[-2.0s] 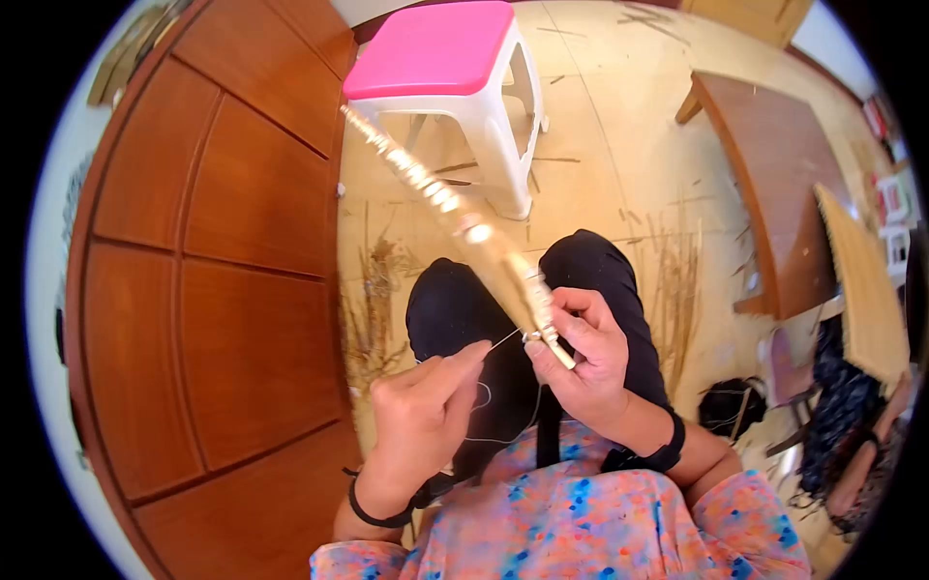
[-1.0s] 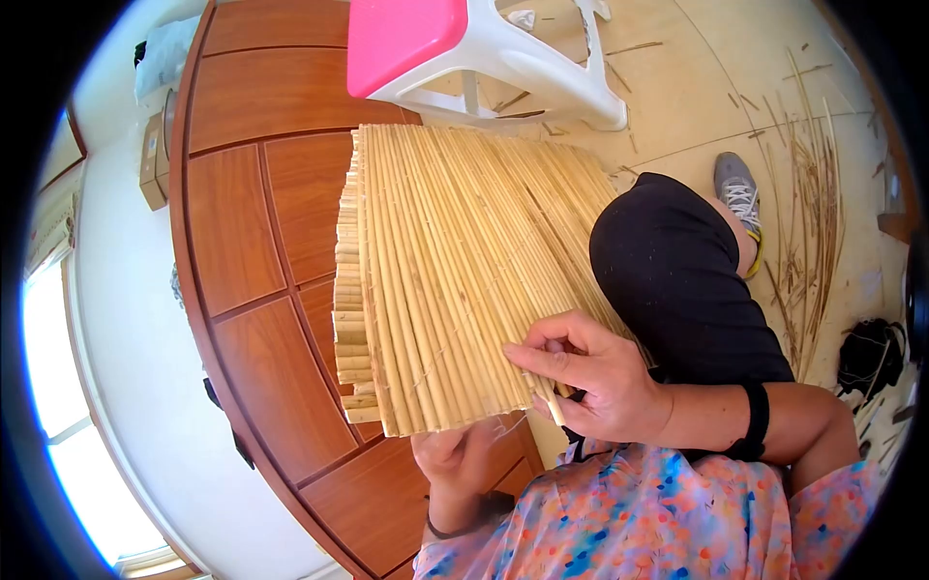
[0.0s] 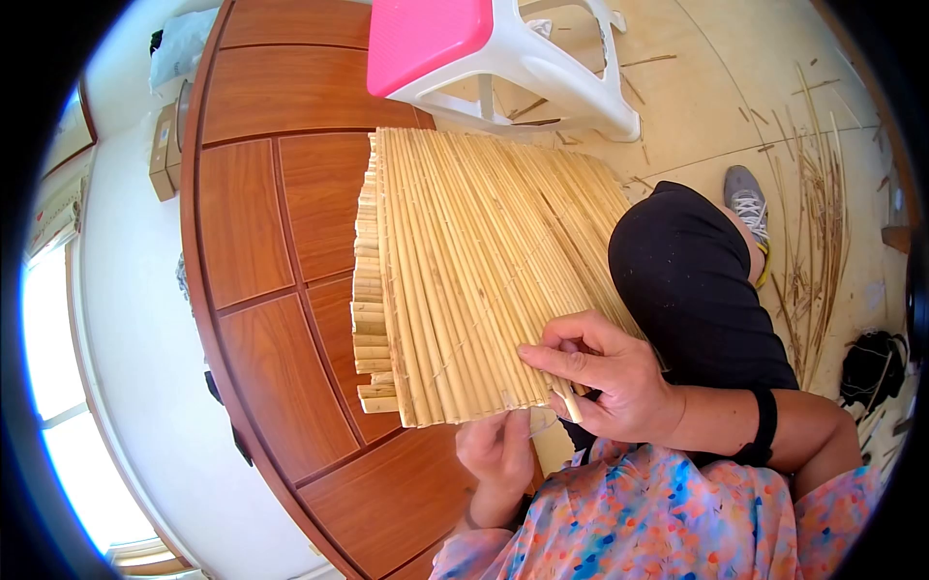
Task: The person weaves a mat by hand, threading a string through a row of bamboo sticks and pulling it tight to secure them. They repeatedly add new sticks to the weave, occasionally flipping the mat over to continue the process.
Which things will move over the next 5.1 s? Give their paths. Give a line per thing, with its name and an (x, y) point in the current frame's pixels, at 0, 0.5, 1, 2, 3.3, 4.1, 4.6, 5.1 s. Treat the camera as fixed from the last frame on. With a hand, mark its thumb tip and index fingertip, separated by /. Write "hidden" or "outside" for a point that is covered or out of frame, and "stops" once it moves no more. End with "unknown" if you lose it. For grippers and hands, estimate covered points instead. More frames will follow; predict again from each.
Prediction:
bamboo stick mat: (480, 261) (480, 262) (481, 259) (482, 238) (485, 235) stops
thin white string with needle: (543, 426) (543, 420) (561, 414) stops
left hand: (517, 406)/(516, 393) (518, 400)/(516, 382) (520, 389)/(513, 361) (528, 386)/(522, 358) (533, 386)/(524, 359) (526, 385)/(529, 371) (523, 374)/(525, 365) (518, 369)/(518, 362)
right hand: (552, 391)/(525, 354) (551, 390)/(524, 353) (560, 382)/(530, 344) (561, 374)/(537, 334) (566, 379)/(544, 356) (571, 398)/(556, 373) stops

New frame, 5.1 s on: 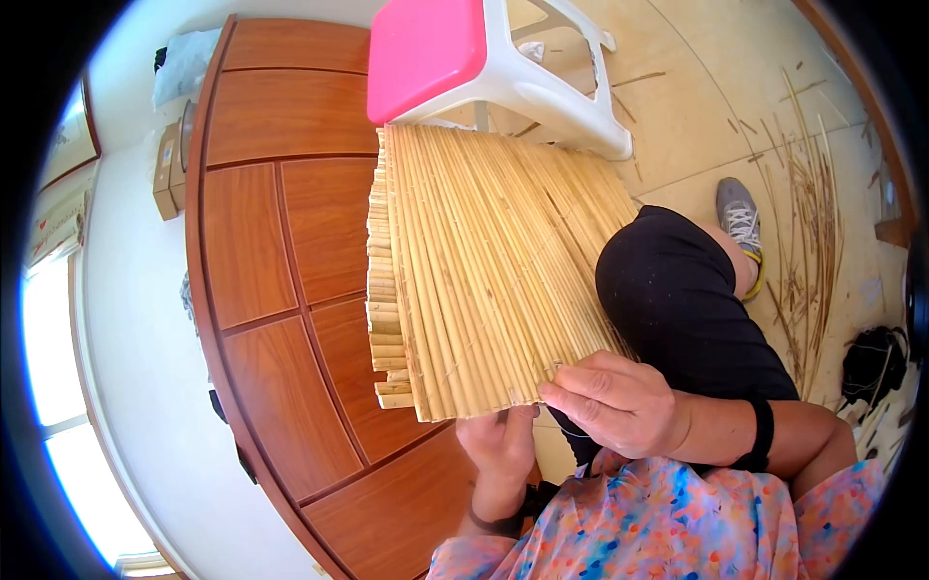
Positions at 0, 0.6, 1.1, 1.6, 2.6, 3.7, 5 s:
bamboo stick mat: (486, 254) (491, 252) (482, 254) (497, 337) (391, 343) (500, 243) (489, 232)
thin white string with needle: (569, 431) (562, 428) (562, 445) (530, 485) (558, 519) (591, 458) (304, 346)
left hand: (522, 386)/(521, 379) (527, 392)/(533, 389) (509, 385)/(514, 363) (407, 373)/(381, 305) (475, 424)/(457, 399) (559, 456)/(557, 412) (103, 423)/(101, 407)
right hand: (570, 411)/(552, 382) (561, 399)/(548, 373) (565, 400)/(546, 372) (541, 440)/(524, 432) (571, 455)/(517, 463) (669, 317)/(650, 321) (673, 326)/(681, 343)

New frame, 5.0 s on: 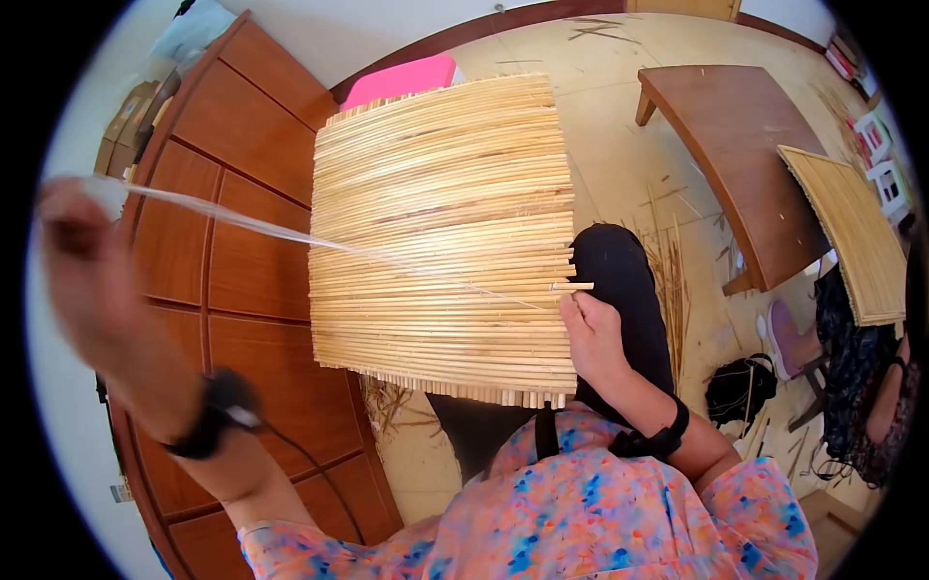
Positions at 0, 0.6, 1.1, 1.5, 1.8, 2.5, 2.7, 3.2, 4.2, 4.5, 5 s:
bamboo stick mat: (443, 235) (451, 236) (453, 234) (454, 232) (455, 229) (461, 219) (475, 214) (390, 205) (444, 275) (432, 283) (427, 285)
thin white string with needle: (327, 244) (504, 304) (384, 250) (416, 290) (428, 294) (429, 282) (443, 271) (490, 288) (569, 318) (573, 318) (559, 335)
left hand: (53, 214)/(71, 190) (480, 296)/(485, 273) (198, 144)/(200, 130) (531, 307)/(547, 293) (516, 338)/(507, 338) (551, 308)/(537, 323) (525, 288)/(522, 305) (265, 230)/(277, 266) (563, 333)/(559, 348) (582, 344)/(570, 357) (566, 363)/(556, 362)
right hand: (562, 298)/(567, 320) (563, 299)/(566, 321) (561, 299)/(562, 319) (563, 299)/(563, 318) (563, 298)/(565, 320) (565, 300)/(562, 313) (572, 305)/(555, 295) (421, 391)/(403, 275) (582, 309)/(570, 320) (580, 319)/(579, 334) (582, 305)/(572, 318)

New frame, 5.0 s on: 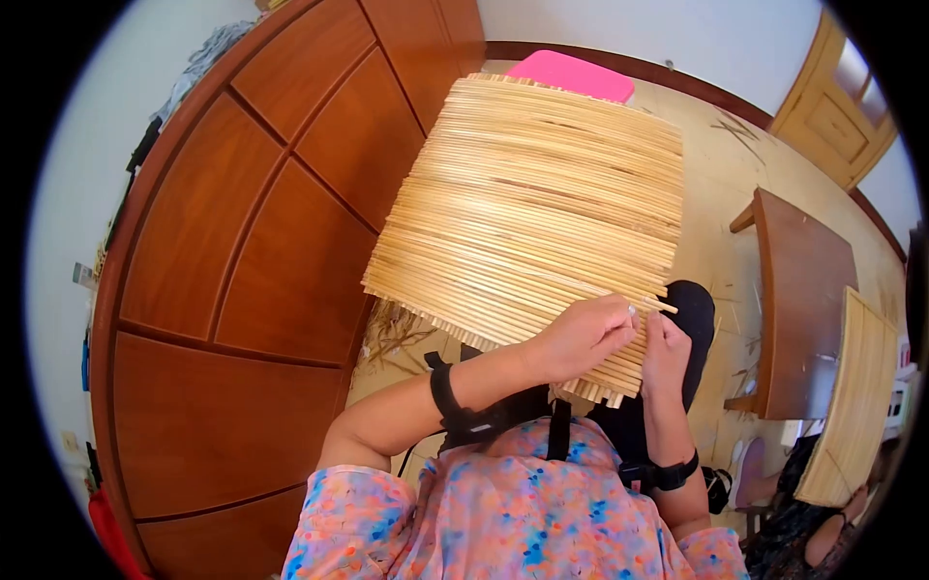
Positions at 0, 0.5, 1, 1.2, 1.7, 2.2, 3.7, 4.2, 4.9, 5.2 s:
bamboo stick mat: (537, 225) (531, 222) (533, 218) (535, 218) (547, 217) (548, 227) (560, 228) (584, 227) (591, 223) (595, 222)
thin white string with needle: (639, 312) (578, 301) (596, 305) (382, 246) (411, 207) (494, 265) (518, 251) (586, 260) (640, 307) (642, 311)
left hand: (633, 337)/(623, 334) (372, 203)/(375, 206) (375, 220)/(395, 245) (362, 205)/(351, 224) (591, 310)/(570, 293) (433, 210)/(433, 199) (482, 211)/(488, 194) (529, 156)/(539, 160) (619, 305)/(625, 302) (620, 309)/(626, 306)
right hand: (651, 311)/(635, 320) (656, 313)/(639, 317) (661, 314)/(642, 317) (661, 315)/(643, 319) (654, 313)/(637, 319) (654, 313)/(637, 318) (650, 316)/(638, 327) (654, 319)/(637, 321) (651, 319)/(641, 339) (652, 319)/(646, 342)

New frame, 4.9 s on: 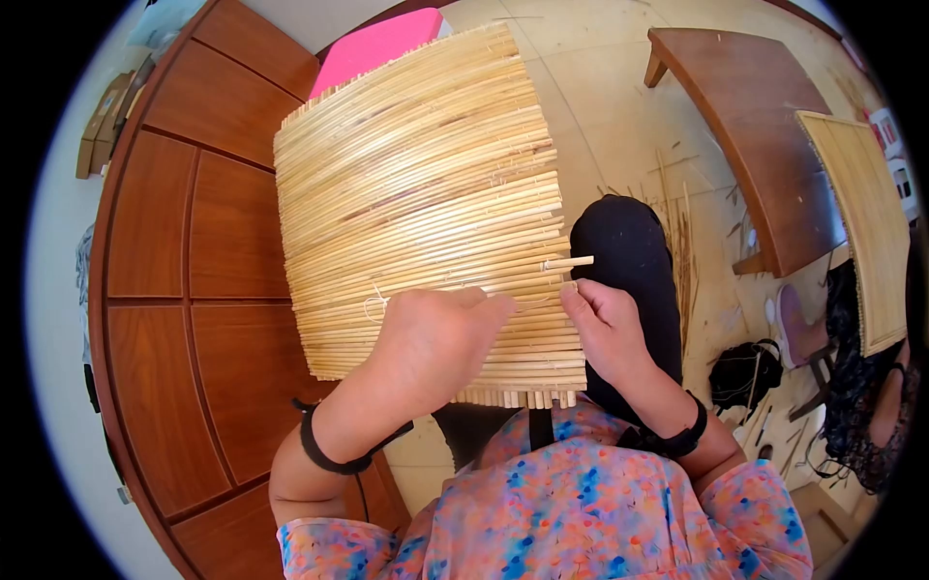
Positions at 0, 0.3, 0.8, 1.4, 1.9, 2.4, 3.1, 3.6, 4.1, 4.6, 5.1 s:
bamboo stick mat: (424, 222) (427, 219) (432, 213) (434, 212) (436, 211) (435, 209) (523, 280) (628, 450) (447, 381) (479, 333) (444, 332)
thin white string with needle: (525, 302) (531, 303) (539, 297) (538, 301) (538, 303) (544, 301) (668, 467) (635, 554) (550, 494) (494, 472) (465, 475)
left hand: (496, 317)/(502, 307) (499, 321)/(507, 310) (506, 319)/(514, 308) (504, 320)/(510, 310) (500, 320)/(507, 310) (505, 325)/(512, 317) (585, 508)/(629, 488) outside (515, 497)/(537, 495) (470, 472)/(490, 467) (449, 473)/(468, 469)
right hand: (561, 290)/(564, 313) (561, 289)/(571, 314) (562, 290)/(569, 315) (561, 290)/(573, 316) (561, 290)/(573, 316) (557, 302)/(556, 308) (671, 449)/(670, 402) (681, 545)/(719, 513) (592, 520)/(612, 481) (554, 538)/(573, 473) (550, 538)/(546, 479)

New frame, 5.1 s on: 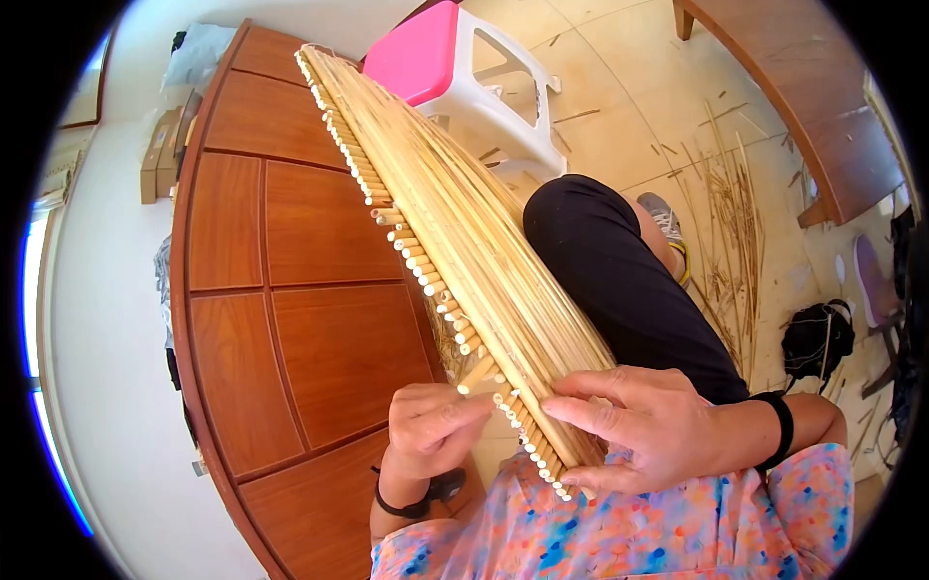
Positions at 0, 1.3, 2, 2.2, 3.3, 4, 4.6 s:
right hand: (566, 477)/(552, 401) (578, 471)/(539, 418) (575, 469)/(534, 411) (572, 482)/(527, 408) (539, 462)/(509, 422) (548, 463)/(531, 412) (552, 468)/(529, 403)

